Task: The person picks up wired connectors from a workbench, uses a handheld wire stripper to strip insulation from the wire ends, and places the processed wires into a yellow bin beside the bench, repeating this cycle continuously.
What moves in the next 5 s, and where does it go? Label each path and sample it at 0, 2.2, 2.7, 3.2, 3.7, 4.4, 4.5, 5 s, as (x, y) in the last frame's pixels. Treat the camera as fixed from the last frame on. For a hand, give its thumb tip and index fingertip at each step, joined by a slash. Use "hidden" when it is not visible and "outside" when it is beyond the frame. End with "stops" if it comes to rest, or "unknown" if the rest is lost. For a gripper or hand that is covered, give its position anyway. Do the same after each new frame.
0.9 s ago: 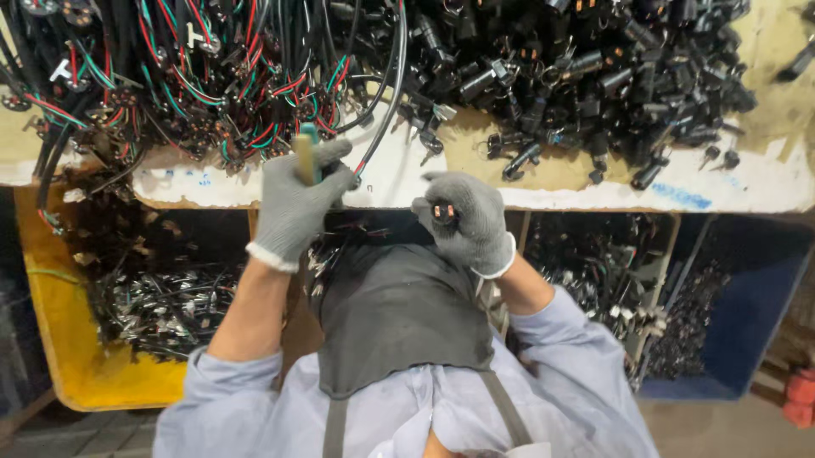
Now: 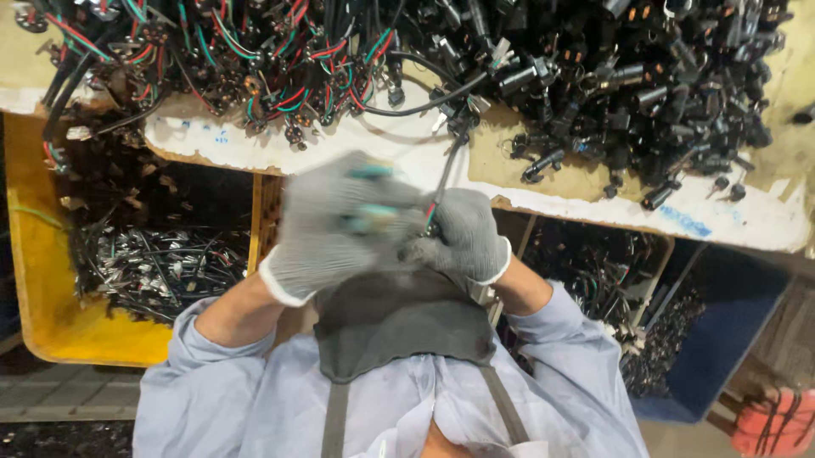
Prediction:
teal-handled pliers: (371, 204) hidden hidden hidden (334, 137) (369, 150) (346, 146) (366, 187)
black ignition switch: hidden hidden (387, 136) (531, 180) (455, 111) (455, 144) (443, 170) (412, 210)
black cable with connector: hidden hidden hidden hidden hidden hidden (391, 85) (407, 129)
right hand: (402, 255)/(425, 221) (396, 59)/(400, 53) (386, 142)/(399, 130) (500, 166)/(501, 159) (435, 112)/(444, 118) (427, 143)/(444, 131) (416, 171)/(434, 155) (379, 231)/(392, 193)

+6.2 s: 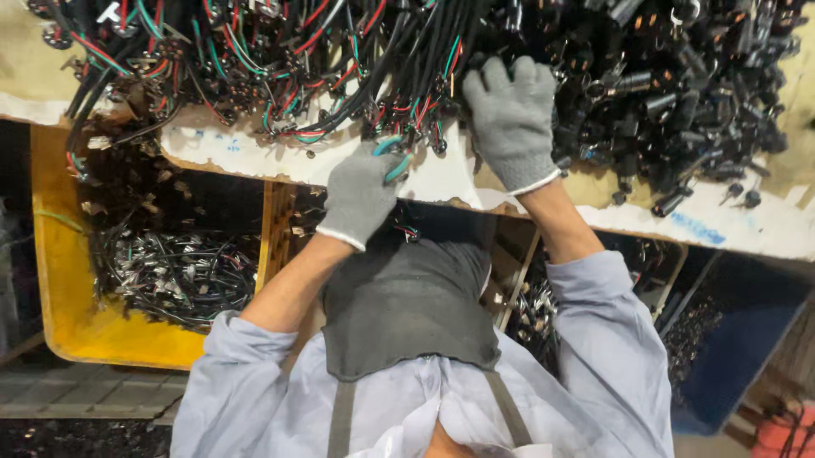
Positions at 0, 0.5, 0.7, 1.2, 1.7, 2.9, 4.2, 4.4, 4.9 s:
teal-handled pliers: (392, 158) (405, 154) (330, 164) (299, 197) (336, 204) hidden (320, 149) (328, 150) (368, 189)
black ignition switch: hidden (516, 166) (444, 209) (416, 225) hidden hidden hidden hidden hidden
black cable with connector: hidden hidden (404, 105) (415, 134) hidden hidden hidden hidden hidden
black ignition switch: hidden hidden hidden hidden hidden hidden hidden (446, 195) (411, 214)
black cable with connector: hidden hidden hidden hidden hidden hidden (342, 77) (353, 75) (371, 106)
left hand: (400, 172)/(403, 164) (415, 181)/(403, 154) (384, 189)/(386, 156) (364, 219)/(361, 196) (390, 216)/(342, 155) unknown
right hand: (477, 105)/(476, 81) (471, 148)/(497, 140) (411, 209)/(434, 193) (394, 252)/(399, 211) (444, 191)/(443, 169) (435, 241)/(439, 220) (443, 205)/(443, 212) (425, 196)/(432, 192) (386, 246)/(390, 189)

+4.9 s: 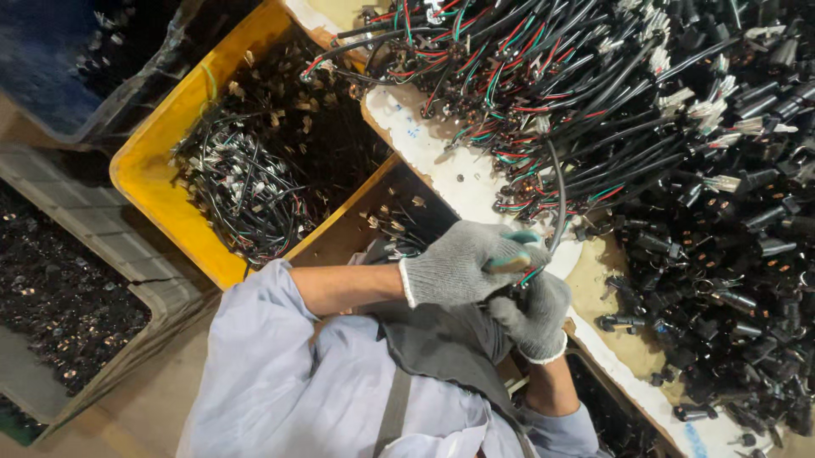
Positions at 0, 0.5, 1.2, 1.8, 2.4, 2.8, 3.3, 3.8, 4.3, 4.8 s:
teal-handled pliers: (516, 252) (515, 234) (544, 380) (494, 228) (511, 201) (507, 202) (515, 222) (519, 222) (546, 209) (580, 244)
black cable with connector: (560, 197) (550, 187) (423, 237) hidden hidden hidden hidden hidden hidden hidden
black ignition switch: hidden hidden hidden hidden (611, 279) (564, 288) (541, 289) (539, 277) (530, 274) hidden
left hand: (521, 276)/(544, 253) (528, 260)/(529, 252) (540, 359)/(555, 361) (484, 235)/(497, 227) (498, 206)/(514, 199) (496, 212)/(511, 205) (507, 222)/(502, 209) (531, 263)/(546, 247) (535, 240)/(540, 240) (577, 301)/(580, 283)
right hand: (487, 300)/(510, 258) (496, 279)/(512, 266) (458, 315)/(471, 302) (636, 267)/(652, 249) (580, 261)/(599, 250) (537, 274)/(552, 273) (519, 275)/(537, 277) (501, 277)/(534, 240) (506, 269)/(518, 270) (534, 274)/(540, 276)

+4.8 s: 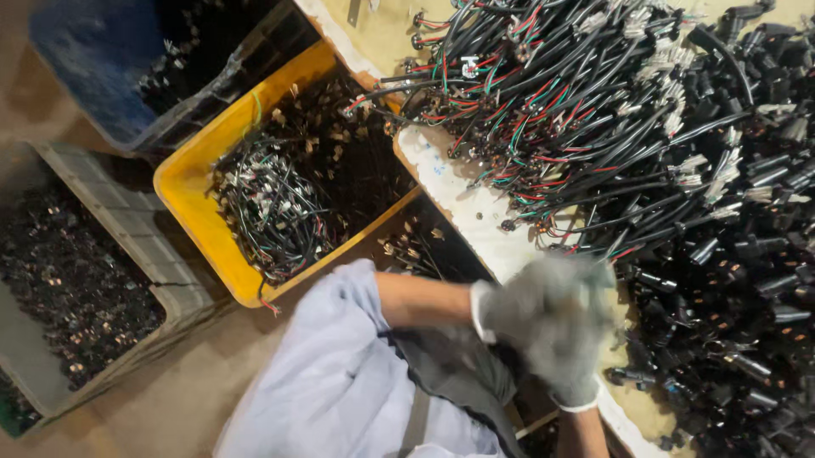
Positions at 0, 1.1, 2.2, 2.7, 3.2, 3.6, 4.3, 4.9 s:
teal-handled pliers: (591, 290) (536, 270) (555, 312) (537, 316) (522, 278) (546, 282) (552, 286) (560, 283)
black ignition switch: hidden (548, 344) (546, 345) (535, 341) (534, 324) (537, 328) hidden hidden
black cable with connector: hidden (574, 288) (571, 268) (567, 271) (571, 257) (585, 262) (587, 254) (601, 236)
left hand: (586, 345)/(589, 328) (557, 317)/(537, 309) (537, 324)/(527, 307) (520, 330)/(513, 311) (545, 300)/(529, 288) (548, 314)/(540, 297) (534, 311)/(541, 299) (561, 308)/(563, 302)
right hand: (543, 316)/(549, 320) (541, 342)/(542, 332) (597, 318)/(549, 298) (543, 313)/(546, 299) (561, 309)/(541, 310) (538, 307)/(540, 308) (523, 315)/(531, 293) (579, 309)/(563, 293)

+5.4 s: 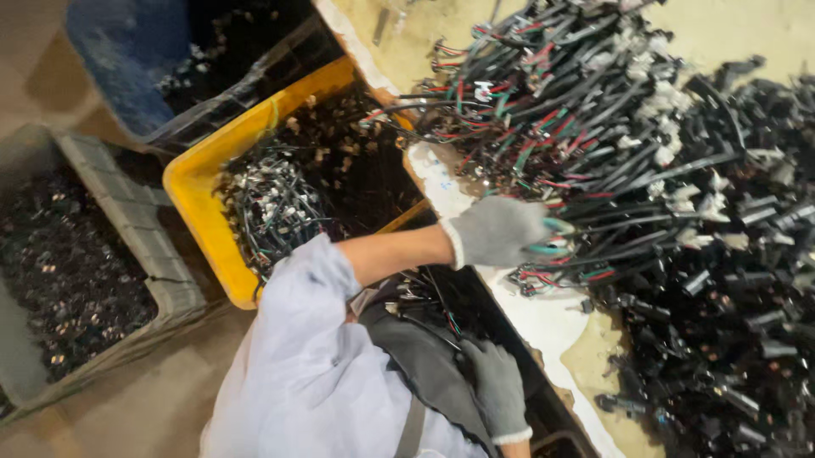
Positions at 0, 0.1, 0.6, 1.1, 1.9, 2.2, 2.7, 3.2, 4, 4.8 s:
teal-handled pliers: (553, 238) (521, 256) (521, 252) (596, 228) (529, 270) (515, 258) (516, 267) (519, 268) (523, 319) (473, 441)
black ignition switch: hidden hidden hidden hidden hidden (642, 326) (649, 361) (556, 357) (526, 369) hidden
black cable with connector: hidden hidden hidden hidden hidden hidden hidden hidden (565, 297) (436, 298)
left hand: (558, 266)/(537, 247) (523, 283)/(512, 257) (538, 276)/(518, 265) (595, 249)/(577, 235) (540, 286)/(545, 263) (506, 273)/(520, 254) (504, 278)/(506, 273) (501, 275)/(516, 272) (524, 351)/(545, 337) (486, 457)/(494, 439)
right hand: (468, 365)/(466, 344) (463, 354)/(462, 337) (485, 336)/(493, 320) (546, 334)/(560, 325) (626, 311)/(634, 308) (626, 322)/(661, 326) (663, 366)/(672, 331) (537, 338)/(552, 340) (491, 371)/(527, 338) (435, 386)/(456, 370)

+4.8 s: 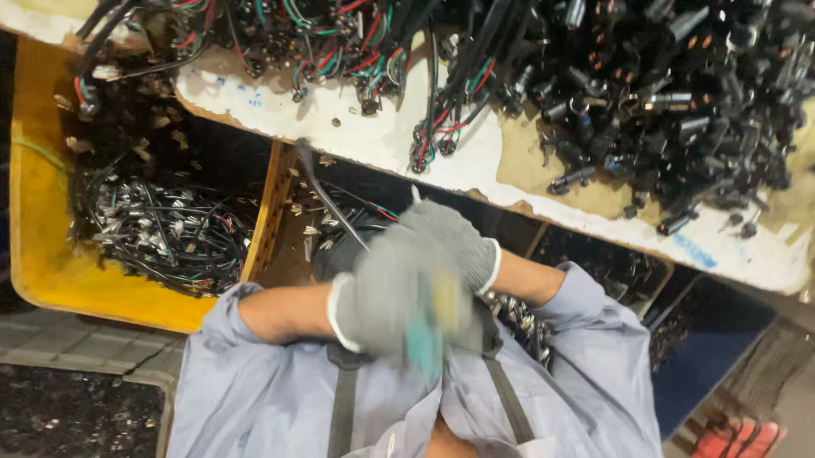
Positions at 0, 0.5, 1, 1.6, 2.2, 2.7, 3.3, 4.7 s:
teal-handled pliers: (433, 321) (374, 138) (368, 100) (346, 92) (395, 153) (470, 296) (400, 123) (409, 151)
black ignition switch: hidden hidden (554, 94) (486, 179) (447, 183) hidden hidden hidden
black cable with connector: hidden hidden hidden (396, 43) (435, 117) (418, 141) hidden hidden
left hand: (451, 326)/(450, 304) (382, 148)/(380, 134) (377, 124)/(374, 98) (371, 114)/(375, 84) (417, 181)/(420, 144) (472, 293)/(454, 267) (403, 133)/(398, 121) (432, 186)/(441, 166)
right hand: (392, 283)/(399, 257) (493, 103)/(515, 86) (526, 95)/(542, 76) (464, 176)/(466, 176) (411, 202)/(423, 160) (418, 223)/(412, 194) (464, 168)/(468, 144) (418, 217)/(431, 161)

